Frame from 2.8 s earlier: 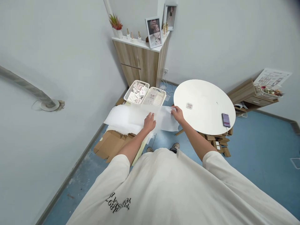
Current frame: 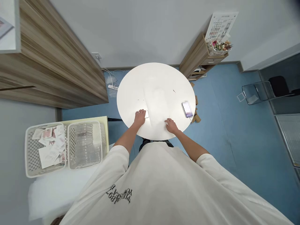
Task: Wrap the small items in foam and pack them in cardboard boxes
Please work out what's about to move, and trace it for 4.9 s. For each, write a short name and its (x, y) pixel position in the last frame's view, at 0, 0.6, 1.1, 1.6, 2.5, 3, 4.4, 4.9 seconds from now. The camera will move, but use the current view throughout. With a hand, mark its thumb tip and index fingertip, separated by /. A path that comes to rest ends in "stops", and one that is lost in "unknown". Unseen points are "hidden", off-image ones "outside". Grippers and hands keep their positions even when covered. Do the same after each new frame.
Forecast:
small clear plastic case: (145, 114) (157, 112) (160, 111) (159, 111) (159, 111) hidden hidden hidden
left hand: (144, 119)/(147, 112) (157, 117)/(158, 111) (159, 115)/(161, 110) (160, 119)/(159, 114) (157, 117)/(157, 117) (160, 115)/(162, 113) (160, 119)/(160, 116) (157, 118)/(158, 111)
right hand: (167, 125)/(165, 121) (168, 123)/(165, 119) (169, 122)/(165, 119) (168, 121)/(166, 119) (167, 123)/(166, 118) (165, 109)/(164, 110) (163, 118)/(161, 116) (161, 113)/(160, 112)

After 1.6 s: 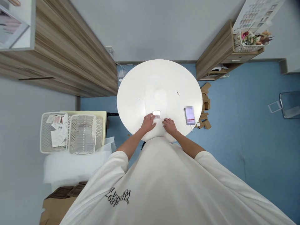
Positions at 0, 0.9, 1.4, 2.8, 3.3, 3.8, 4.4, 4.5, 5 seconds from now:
right hand: (165, 126)/(163, 123) (163, 128)/(162, 122) (163, 113)/(163, 114) (158, 123)/(157, 119) (158, 116)/(157, 115) (158, 121)/(157, 114) (158, 122)/(156, 119) (158, 120)/(156, 119) (162, 115)/(165, 109)

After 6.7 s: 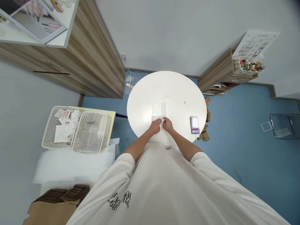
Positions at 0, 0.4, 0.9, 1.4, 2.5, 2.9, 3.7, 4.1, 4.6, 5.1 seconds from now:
white foam sheet: (159, 113) (159, 114) (159, 113) (162, 113) (162, 113) (162, 116) (161, 115) (162, 116) (161, 115) (144, 113)
left hand: (157, 127)/(162, 122) (153, 123)/(151, 120) (157, 120)/(155, 120) (161, 121)/(162, 121) (160, 125)/(164, 120) (161, 129)/(163, 122) (160, 121)/(160, 118) (159, 126)/(160, 118) (157, 127)/(160, 118) (142, 124)/(144, 115)
right hand: (165, 122)/(164, 118) (163, 123)/(163, 117) (163, 123)/(163, 117) (163, 123)/(163, 117) (165, 127)/(163, 122) (166, 129)/(163, 125) (164, 120)/(162, 119) (164, 117)/(164, 115) (164, 121)/(164, 118) (147, 120)/(146, 115)

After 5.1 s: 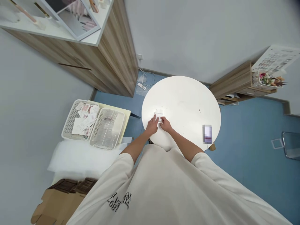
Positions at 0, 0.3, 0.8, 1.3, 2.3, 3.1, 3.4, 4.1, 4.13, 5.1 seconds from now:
brown cardboard mailer box: (55, 207) (55, 207) (55, 207) (55, 207) (55, 207) (72, 200) (71, 198) (64, 203) (63, 204) (74, 193)
left hand: (156, 126)/(159, 117) (149, 125)/(155, 117) (151, 126)/(156, 117) (161, 143)/(164, 133) (133, 195)/(132, 184) outside/(76, 223) outside/(77, 224) outside outside outside
right hand: (161, 123)/(161, 118) (159, 124)/(157, 116) (161, 126)/(161, 118) (172, 144)/(171, 136) (143, 184)/(140, 175) (85, 221)/(80, 215) (83, 218)/(81, 211) (79, 217)/(79, 211) (78, 217)/(78, 212) outside/(57, 224)

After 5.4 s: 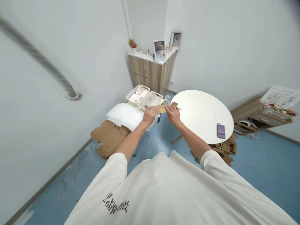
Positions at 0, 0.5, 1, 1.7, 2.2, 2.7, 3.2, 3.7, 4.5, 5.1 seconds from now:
brown cardboard mailer box: (161, 109) (204, 112) (205, 110) (199, 106) stops
left hand: (155, 112)/(161, 109) (194, 114)/(198, 114) (194, 117)/(197, 118) (189, 119)/(191, 116) (194, 118)/(196, 116) (195, 117)/(196, 116) (195, 117)/(197, 114) (195, 117)/(197, 115) (189, 114)/(190, 112) (191, 113)/(192, 111)
right hand: (168, 112)/(165, 106) (207, 119)/(203, 113) (207, 122)/(203, 118) (200, 122)/(197, 121) (200, 120)/(198, 121) (204, 113)/(202, 113) unknown

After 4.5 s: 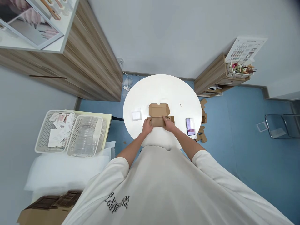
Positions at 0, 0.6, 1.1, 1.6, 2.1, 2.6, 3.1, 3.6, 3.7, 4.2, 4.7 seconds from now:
right hand: (164, 126)/(163, 115) (164, 126)/(164, 116) (164, 127)/(164, 115) (165, 127)/(164, 115) (164, 126)/(164, 115) (172, 126)/(174, 117) (170, 125)/(169, 118) (166, 126)/(167, 118) (165, 126)/(166, 121) (165, 129)/(166, 124) (166, 127)/(165, 122)

